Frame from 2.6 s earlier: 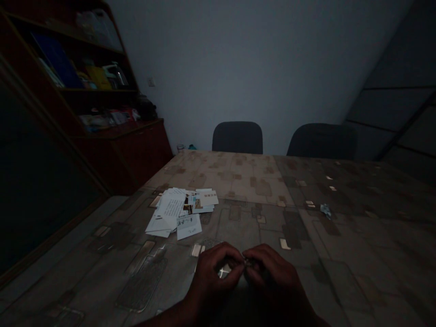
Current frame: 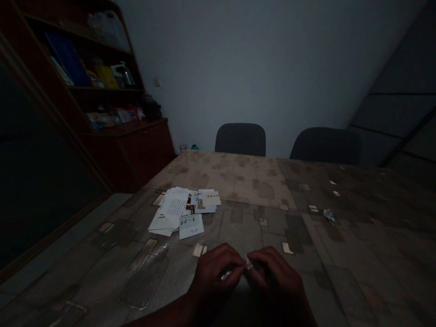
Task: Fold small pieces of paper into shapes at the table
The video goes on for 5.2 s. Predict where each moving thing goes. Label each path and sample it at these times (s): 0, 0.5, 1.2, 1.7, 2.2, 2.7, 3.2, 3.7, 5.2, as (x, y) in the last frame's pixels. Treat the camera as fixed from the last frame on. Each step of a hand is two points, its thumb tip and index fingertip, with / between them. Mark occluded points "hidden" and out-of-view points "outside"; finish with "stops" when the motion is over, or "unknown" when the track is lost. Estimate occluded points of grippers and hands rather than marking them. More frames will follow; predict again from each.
left hand: (240, 264)/(245, 271) (238, 258)/(241, 265) (241, 262)/(245, 266) (246, 261)/(242, 262) (244, 264)/(245, 266) (239, 259)/(243, 266) (240, 261)/(246, 267) (241, 264)/(245, 271) (242, 268)/(243, 272)
right hand: (253, 267)/(247, 264) (253, 264)/(252, 270) (251, 260)/(255, 272) (253, 263)/(251, 267) (256, 264)/(253, 271) (252, 257)/(255, 275) (251, 263)/(253, 282) (247, 263)/(249, 270) (249, 267)/(247, 267)

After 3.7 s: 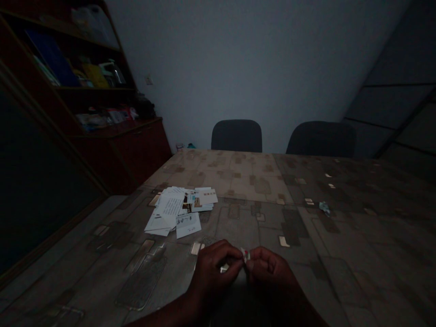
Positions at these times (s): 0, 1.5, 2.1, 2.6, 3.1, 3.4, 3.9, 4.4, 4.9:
left hand: (238, 260)/(242, 266) (239, 263)/(241, 268) (240, 265)/(241, 268) (242, 265)/(240, 267) (242, 263)/(240, 265) (239, 258)/(239, 257) (238, 261)/(242, 265) (238, 262)/(242, 266) (238, 261)/(239, 262)
right hand: (244, 259)/(247, 265) (245, 263)/(244, 262) (245, 265)/(245, 268) (247, 264)/(245, 269) (246, 262)/(245, 267) (249, 257)/(246, 252) (251, 257)/(248, 259) (247, 257)/(246, 265) (248, 262)/(244, 262)

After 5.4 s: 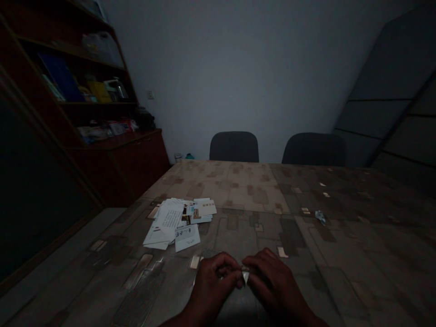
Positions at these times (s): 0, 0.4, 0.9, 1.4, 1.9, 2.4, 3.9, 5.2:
small folded paper piece: (245, 275) (246, 275) (244, 272) (245, 273) (246, 274) (246, 274) (329, 246) (331, 218)
left hand: (240, 275)/(240, 276) (239, 277)/(239, 278) (238, 273)/(237, 275) (239, 274)/(239, 277) (240, 276)/(241, 281) (240, 277)/(242, 281) (228, 257)/(234, 255) (227, 258)/(234, 261)
right hand: (248, 272)/(243, 273) (250, 272)/(245, 277) (251, 274)/(245, 263) (252, 273)/(247, 268) (250, 273)/(247, 278) (249, 272)/(247, 276) (331, 243)/(327, 245) (333, 215)/(330, 217)

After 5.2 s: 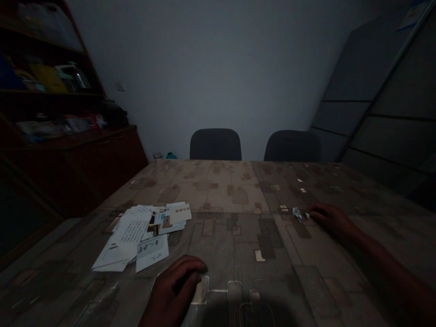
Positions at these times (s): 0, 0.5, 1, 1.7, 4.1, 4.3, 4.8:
white paper slip with printed text: (134, 226) (134, 226) (134, 226) (134, 226) (199, 267) (209, 289) (223, 294)
left hand: (197, 273)/(206, 275) (198, 272)/(206, 274) (199, 271)/(207, 274) (202, 277)/(211, 283) (188, 269)/(197, 266) (199, 283)/(208, 283) (213, 298)/(210, 305)
right hand: (309, 212)/(307, 213) (308, 212)/(304, 211) (319, 215)/(317, 209) (229, 290)/(220, 299) (222, 291)/(218, 261) (220, 296)/(218, 270) (237, 297)/(234, 298)

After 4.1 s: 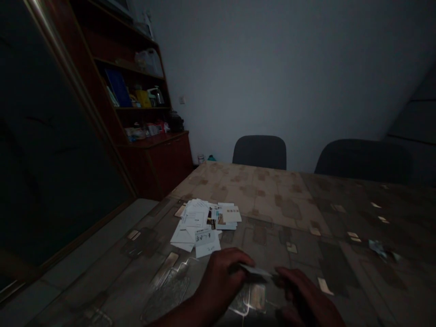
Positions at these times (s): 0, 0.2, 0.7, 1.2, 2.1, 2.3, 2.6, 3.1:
white paper slip with printed text: (258, 272) (272, 298) (283, 310) (288, 316) outside (292, 323) (295, 312) (292, 309)
left hand: (246, 269)/(255, 270) (259, 288)/(269, 291) (268, 309)/(265, 315) (271, 315)/(260, 326) outside outside outside outside
right hand: (281, 306)/(276, 272) (281, 310)/(278, 282) (303, 321)/(297, 321) outside outside outside outside (309, 321)/outside

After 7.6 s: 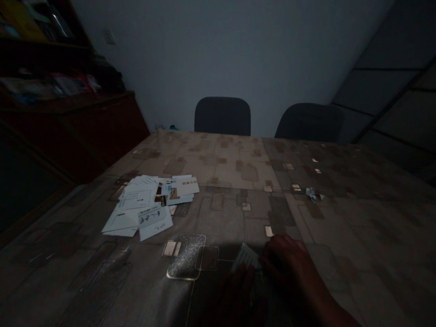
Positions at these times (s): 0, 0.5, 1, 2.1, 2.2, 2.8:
right hand: (265, 259)/(267, 265) (274, 250)/(280, 267) (265, 261)/(272, 264) (266, 259)/(268, 261) (264, 257)/(266, 259) (254, 268)/(251, 269)

